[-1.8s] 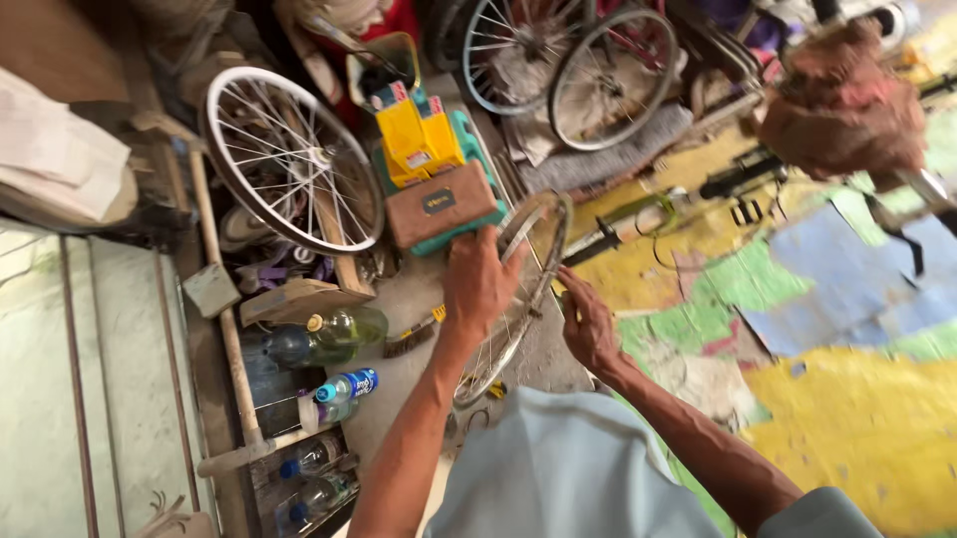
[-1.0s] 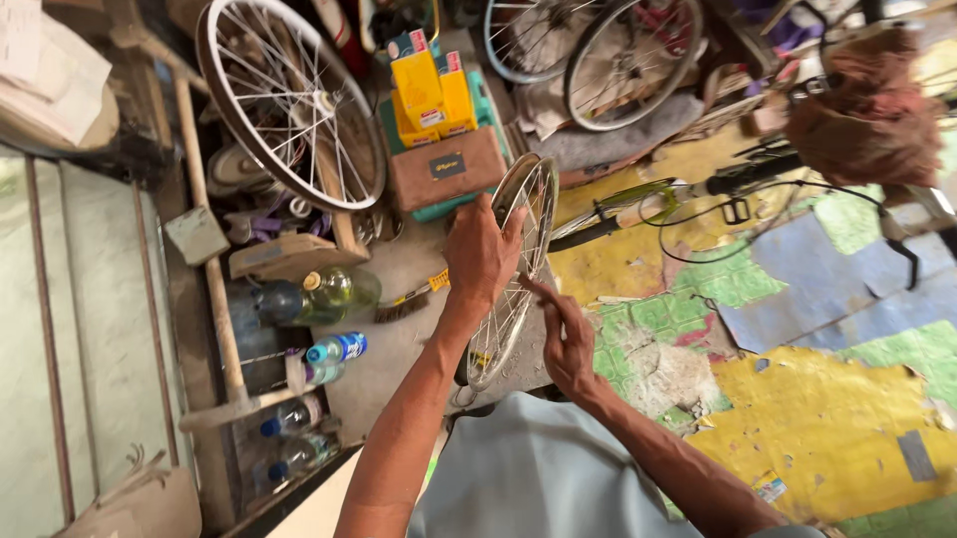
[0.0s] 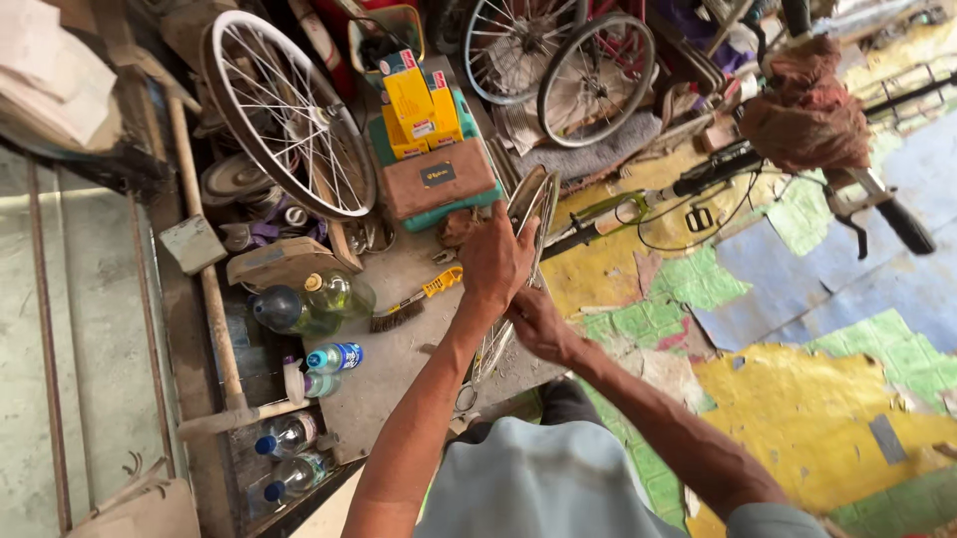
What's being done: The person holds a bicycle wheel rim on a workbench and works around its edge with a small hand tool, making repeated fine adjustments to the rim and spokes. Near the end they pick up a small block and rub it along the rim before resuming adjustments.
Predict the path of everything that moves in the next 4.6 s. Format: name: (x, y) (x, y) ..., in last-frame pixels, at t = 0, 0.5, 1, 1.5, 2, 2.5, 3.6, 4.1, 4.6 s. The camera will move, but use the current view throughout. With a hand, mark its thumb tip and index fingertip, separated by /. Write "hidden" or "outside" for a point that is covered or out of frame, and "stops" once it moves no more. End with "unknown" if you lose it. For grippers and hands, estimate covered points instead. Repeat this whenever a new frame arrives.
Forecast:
small rusty bicycle wheel rim: (513, 272) (526, 252) (518, 243) (497, 249) (506, 237) (502, 236) (496, 245) stops
small brown sandpaper piece: hidden hidden (514, 262) (510, 252) (507, 242) (503, 253) (502, 220) hidden hidden
left hand: (542, 216)/(510, 206) (542, 188)/(508, 182) (532, 174)/(508, 172) (512, 243)/(486, 245) (499, 198)/(489, 206) (493, 191)/(481, 206) (489, 184)/(484, 198) stops
right hand: (517, 302)/(511, 296) (529, 278)/(517, 266) (524, 260)/(513, 248) (508, 259)/(506, 256) (503, 227)/(498, 239) (505, 240)/(501, 254) (500, 251)/(496, 222) (489, 267)/(483, 255) (497, 267)/(487, 249)

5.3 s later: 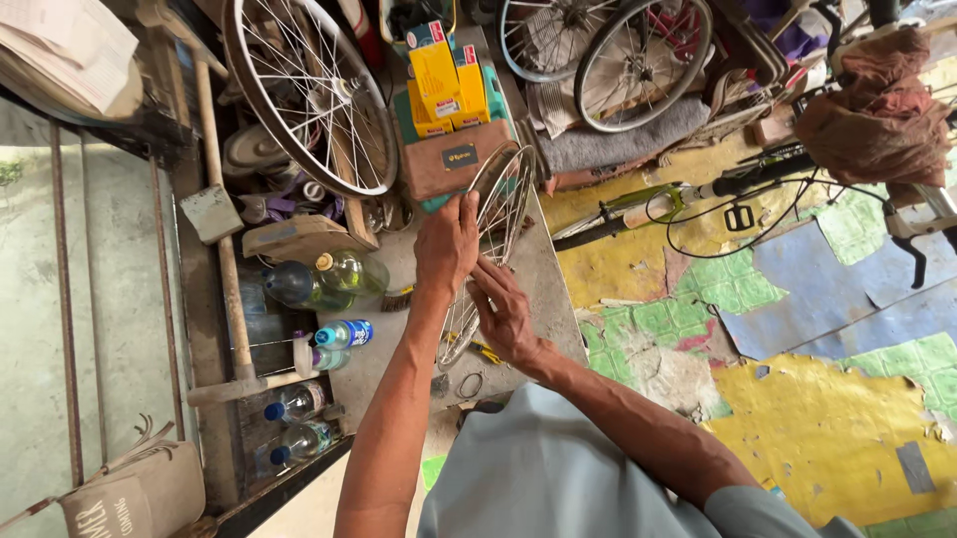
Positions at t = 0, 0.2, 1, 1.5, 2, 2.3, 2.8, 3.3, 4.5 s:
small brown sandpaper piece: hidden (482, 256) hidden hidden (506, 266) (511, 256) (501, 256) (501, 235) hidden
right hand: (479, 288)/(474, 263) (485, 282)/(476, 258) (478, 287)/(473, 261) (475, 286)/(469, 266) (514, 285)/(503, 267) (528, 265)/(518, 250) (502, 260)/(498, 244) (502, 229)/(489, 233) (496, 280)/(478, 263)

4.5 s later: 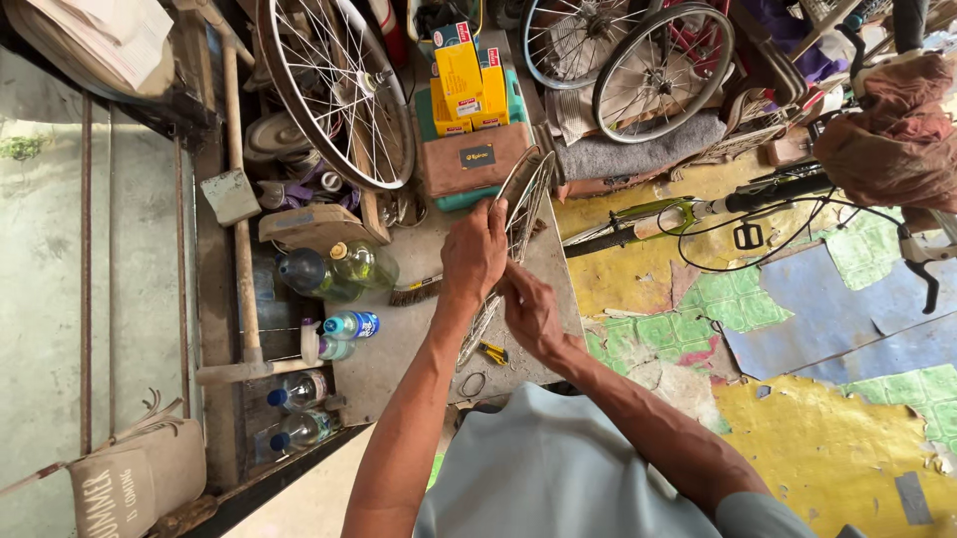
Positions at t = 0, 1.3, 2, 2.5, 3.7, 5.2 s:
small brown sandpaper piece: hidden (511, 270) (511, 275) hidden hidden (551, 253)
right hand: (507, 281)/(491, 263) (520, 266)/(509, 267) (515, 272)/(511, 277) (507, 282)/(493, 261) (520, 271)/(512, 274) (565, 261)/(553, 256)

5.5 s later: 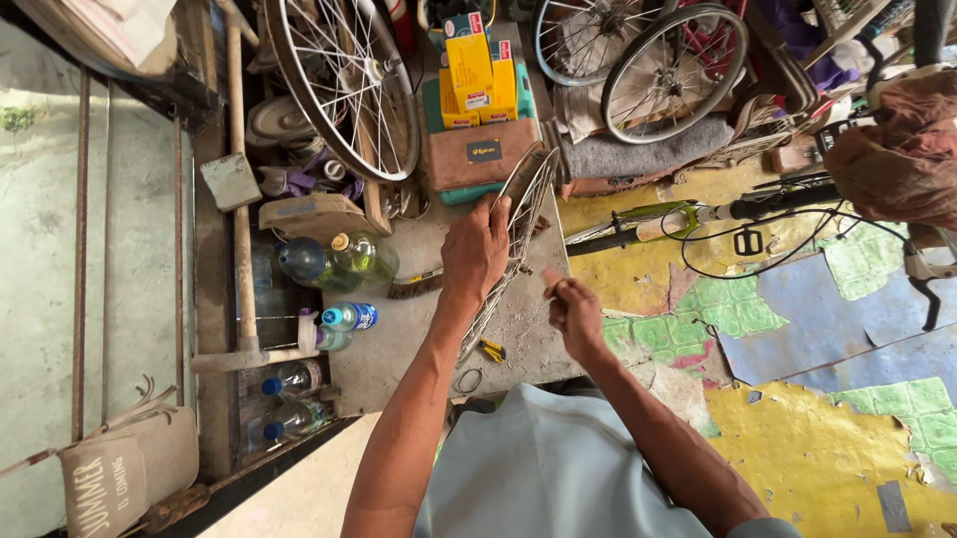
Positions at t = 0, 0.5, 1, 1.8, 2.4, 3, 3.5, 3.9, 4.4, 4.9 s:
small brown sandpaper piece: (550, 278) (530, 269) (500, 288) hidden hidden hidden hidden hidden hidden (516, 281)
left hand: (504, 198)/(503, 202) (522, 198)/(502, 214) (527, 204)/(505, 213) (533, 206)/(511, 214) (531, 206)/(509, 214) (529, 206)/(506, 209) (538, 205)/(509, 210) (541, 207)/(510, 214) (544, 198)/(515, 210) (536, 200)/(508, 213)
right hand: (560, 280)/(550, 283) (544, 278)/(535, 275) (512, 301)/(498, 284) (497, 326)/(484, 319) (502, 315)/(493, 315) (493, 326)/(482, 322) (487, 327)/(474, 319) (500, 316)/(487, 307) (495, 319)/(483, 310) (521, 294)/(509, 282)

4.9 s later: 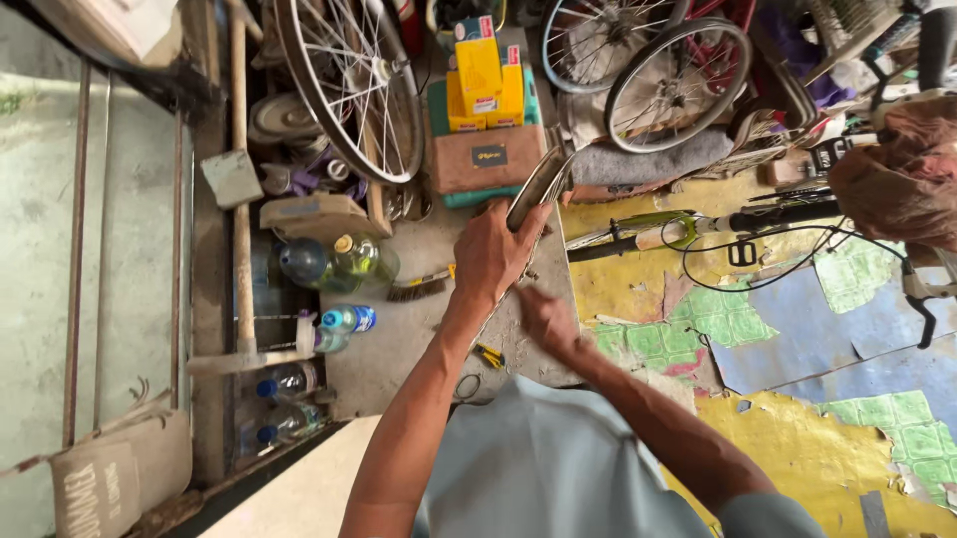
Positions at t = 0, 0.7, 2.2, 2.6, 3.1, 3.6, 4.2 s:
small rusty bicycle wheel rim: (513, 253) (522, 252) (522, 264) (510, 267) (499, 266) stops
small brown sandpaper piece: (519, 288) hidden (517, 296) (519, 283) (521, 265) (511, 285) (496, 314)
left hand: (547, 209)/(516, 220) (554, 209)/(522, 218) (572, 228)/(533, 217) (523, 287)/(500, 268) (530, 215)/(494, 196) (532, 213)/(491, 192) (531, 219)/(497, 199)
right hand: (524, 302)/(512, 289) (499, 339)/(496, 333) (524, 307)/(518, 301) (515, 301)/(515, 303) (533, 281)/(519, 265) (516, 303)/(503, 291) (505, 325)/(498, 320)

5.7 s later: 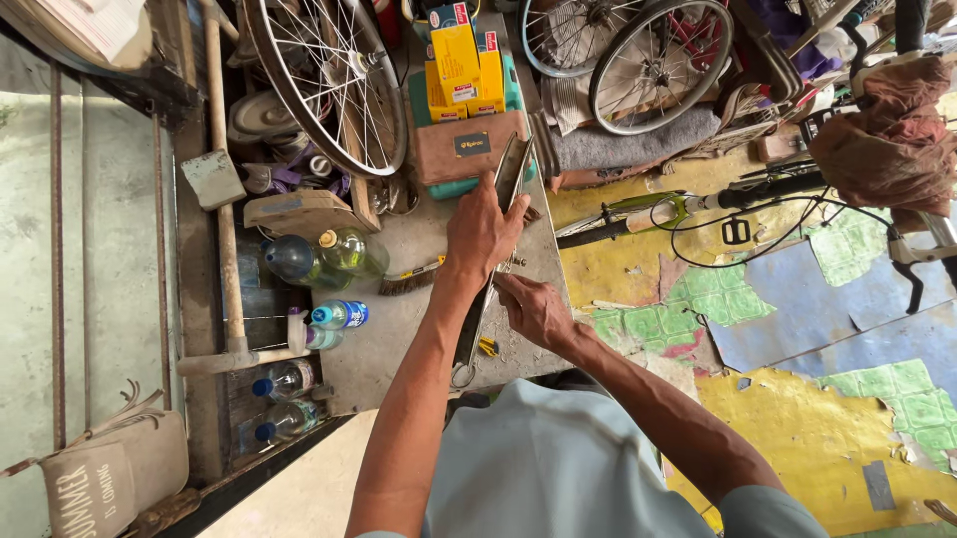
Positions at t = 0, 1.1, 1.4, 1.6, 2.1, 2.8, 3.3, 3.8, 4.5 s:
small brown sandpaper piece: (498, 278) (499, 285) (499, 278) (497, 301) (509, 274) (503, 282) (501, 281) (502, 267) (496, 296)
right hand: (504, 293)/(496, 281) (509, 299)/(496, 283) (509, 295)/(498, 293) (511, 310)/(504, 314) (515, 288)/(508, 288) (509, 294)/(499, 281) (504, 293)/(494, 281) (511, 283)/(498, 265) (505, 302)/(494, 298)

